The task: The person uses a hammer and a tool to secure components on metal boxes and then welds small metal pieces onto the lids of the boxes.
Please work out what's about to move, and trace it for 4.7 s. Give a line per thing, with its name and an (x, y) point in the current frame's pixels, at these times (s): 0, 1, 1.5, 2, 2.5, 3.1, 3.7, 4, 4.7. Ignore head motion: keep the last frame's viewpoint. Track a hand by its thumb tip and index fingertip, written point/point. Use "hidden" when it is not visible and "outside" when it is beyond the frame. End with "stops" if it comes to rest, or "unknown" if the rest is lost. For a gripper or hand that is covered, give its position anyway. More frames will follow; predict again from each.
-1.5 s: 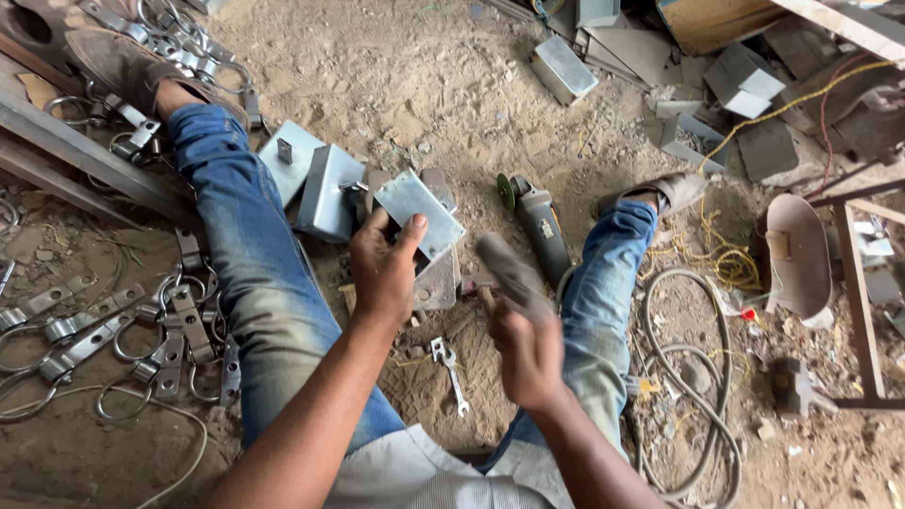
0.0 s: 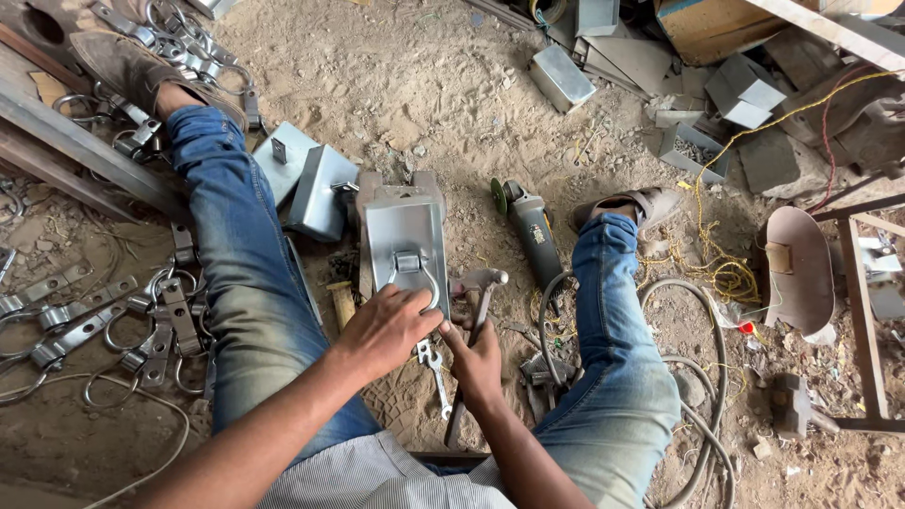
galvanized metal box with ring latch: (406, 257) (408, 238) (418, 222) (419, 226) (420, 226) (411, 224) (407, 215) (407, 211) (442, 217)
ball-peen hammer with metal handle: (477, 325) (479, 323) (542, 271) (488, 264) (528, 246) (454, 284) (467, 274) (464, 239) (481, 254)
left hand: (413, 317)/(428, 318) (409, 203)/(401, 195) (407, 199)/(427, 190) (415, 212)/(428, 187) (405, 204)/(424, 187) (402, 193)/(419, 183) (394, 220)/(379, 189) (385, 218)/(370, 202) (430, 228)/(419, 206)
right hand: (444, 326)/(455, 321) (467, 327)/(465, 344) (534, 291)/(508, 308) (491, 275)/(483, 308) (532, 265)/(507, 288) (456, 293)/(458, 324) (468, 283)/(469, 321) (485, 284)/(465, 299) (490, 271)/(470, 295)

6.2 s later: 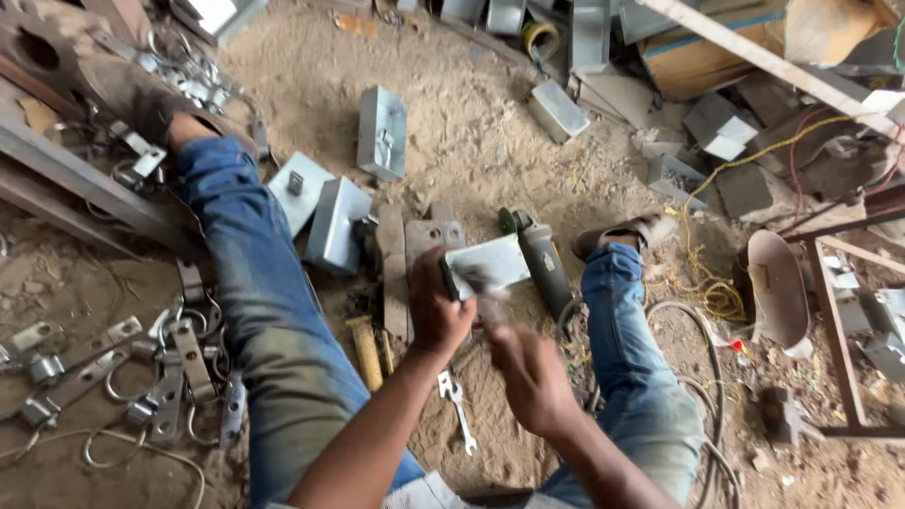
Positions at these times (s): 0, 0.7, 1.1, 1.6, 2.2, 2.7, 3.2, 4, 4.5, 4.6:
galvanized metal box with ring latch: (486, 266) (489, 267) (462, 261) (454, 268) (478, 375) (492, 362) (508, 350) (476, 328) (440, 314) (437, 312)
ball-peen hammer with metal handle: (498, 318) (485, 301) (546, 370) (893, 507) (547, 391) (553, 383) (566, 381) (570, 383) (557, 379) (554, 375)
left hand: (466, 283)/(448, 249) (469, 279)/(445, 246) (455, 279)/(437, 249) (442, 267)/(425, 231) (463, 344)/(466, 317) (479, 355)/(494, 326) (518, 439)/(498, 417) (416, 316)/(428, 348) (362, 304)/(393, 290) (360, 305)/(388, 289)
right hand: (500, 325)/(499, 359) (492, 312)/(484, 347) (555, 373)/(528, 394) (758, 363)/(733, 361) (522, 401)/(515, 369) (525, 380)/(519, 363) (543, 371)/(532, 358) (568, 369)/(547, 368) (550, 367)/(531, 373) (545, 366)/(527, 372)

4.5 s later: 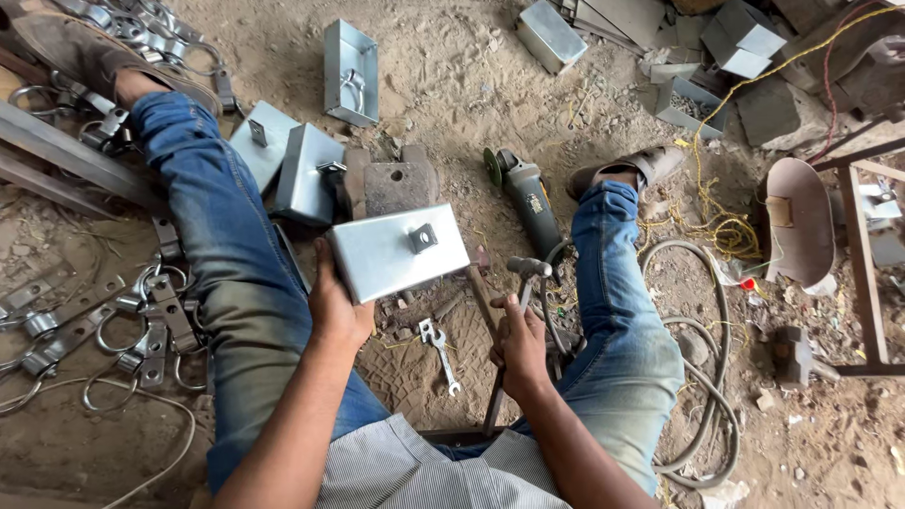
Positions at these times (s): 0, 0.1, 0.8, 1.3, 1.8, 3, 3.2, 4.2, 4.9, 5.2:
galvanized metal box with ring latch: (400, 252) (397, 250) (385, 239) stops
ball-peen hammer with metal handle: (519, 311) (517, 307) (511, 312) (515, 262) (523, 232) (444, 246) (427, 248) (482, 301) stops
left hand: (318, 244)/(351, 230) (316, 245)/(348, 229) (305, 222)/(332, 217) (311, 231)/(334, 219) (312, 235)/(335, 226) (312, 236)/(335, 232) (314, 237)/(334, 235) (325, 227)/(343, 223) (331, 231)/(342, 230) (359, 225)/(353, 213)
right hand: (511, 299)/(495, 307) (507, 299)/(492, 306) (500, 305)/(488, 310) (516, 274)/(491, 283) (522, 259)/(493, 290) (459, 261)/(459, 300) (444, 259)/(445, 297) (481, 312)/(472, 331) stops

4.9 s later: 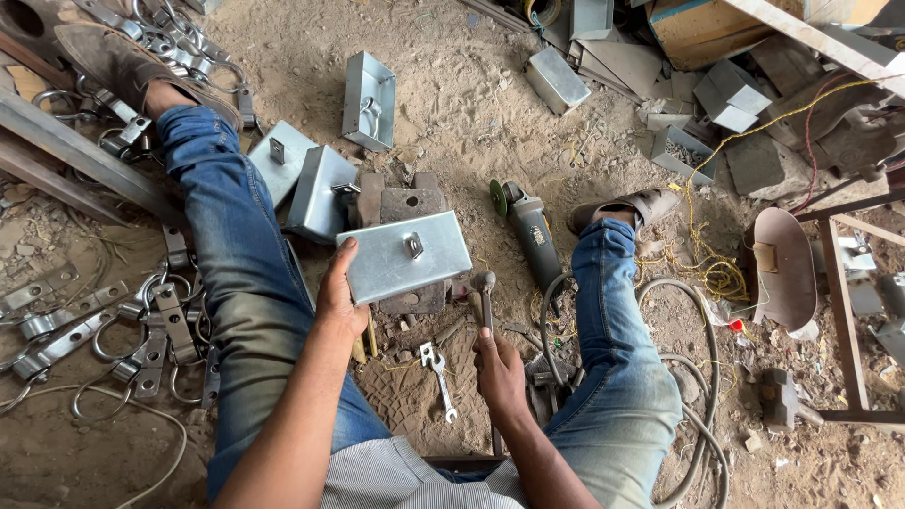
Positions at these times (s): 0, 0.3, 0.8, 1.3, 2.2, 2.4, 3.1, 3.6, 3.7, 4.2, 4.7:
galvanized metal box with ring latch: (404, 256) (411, 253) (462, 257) (455, 255) (450, 250) stops
ball-peen hammer with metal handle: (486, 322) (496, 326) (531, 335) (504, 296) (516, 310) (498, 323) (457, 340) (443, 378) stops
left hand: (352, 247)/(359, 247) (386, 242)/(377, 230) (438, 282)/(423, 289) (402, 286)/(407, 296) (405, 290)/(405, 291) (405, 300)/(406, 289) (407, 311)/(406, 285) (404, 307)/(408, 285) (407, 312)/(408, 286) (406, 288)/(409, 282) (409, 292)/(423, 279)
right hand: (486, 336)/(474, 353) (492, 336)/(479, 351) (529, 335)/(505, 351) (507, 307)/(490, 335) (513, 312)/(495, 327) (494, 321)/(481, 334) (458, 358)/(460, 359) (442, 358)/(445, 354) (442, 356)/(443, 352) (438, 361)/(438, 353) (610, 359)/(599, 325)

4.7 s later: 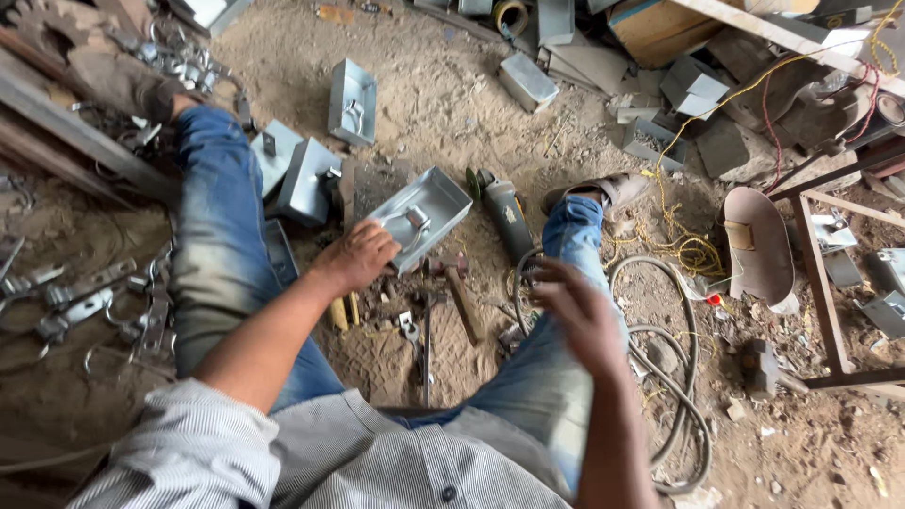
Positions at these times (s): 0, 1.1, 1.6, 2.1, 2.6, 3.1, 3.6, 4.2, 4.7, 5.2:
galvanized metal box with ring latch: (419, 218) (409, 205) (409, 198) (388, 156) (358, 126) (358, 107) (337, 145) (351, 190) stops
left hand: (382, 259)/(394, 248) (379, 256)/(384, 238) (372, 231)/(387, 236) (405, 204)/(383, 192) (371, 118)/(361, 108) (357, 159)/(344, 157) (323, 163)/(325, 163) (322, 169)/(330, 180) (316, 168)/(324, 178) (317, 160)/(323, 170)
right hand: (546, 287)/(539, 262) (626, 348)/(622, 332) (769, 441)/(759, 434) (762, 367)/(731, 339) (585, 252)/(595, 254) (462, 158)/(468, 149) (473, 259)/(475, 246) (473, 266)/(471, 255) (480, 250)/(480, 239) (557, 190)/(559, 177)

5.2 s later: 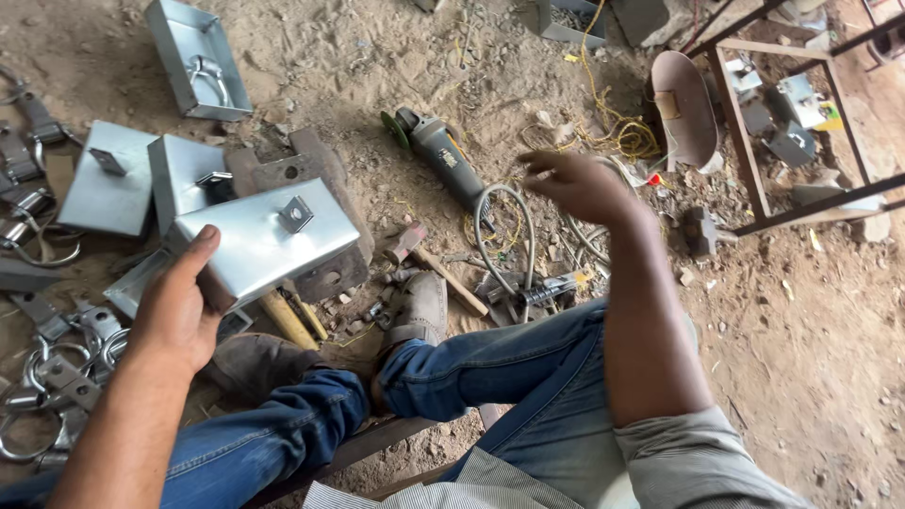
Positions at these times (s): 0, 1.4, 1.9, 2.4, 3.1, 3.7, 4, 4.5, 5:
galvanized metal box with ring latch: (269, 243) (278, 247) (282, 236) (283, 228) (262, 230) stops
welding electrode holder with cable: (554, 288) hidden (682, 260) (738, 142) (409, 279) (396, 270) (397, 271) (389, 273) (389, 273)
left hand: (207, 233)/(219, 230) (195, 236)/(223, 232) (206, 239)/(237, 230) (197, 205)/(237, 217) (181, 200)/(233, 226) (190, 202)/(229, 245) (188, 206)/(233, 245) (181, 206)/(230, 247) (177, 205)/(225, 239)
right hand: (526, 183)/(520, 159) (604, 305)/(605, 319) (664, 258)/(654, 264) (729, 140)/(732, 118) (370, 328)/(398, 268) (358, 318)/(393, 265) stops

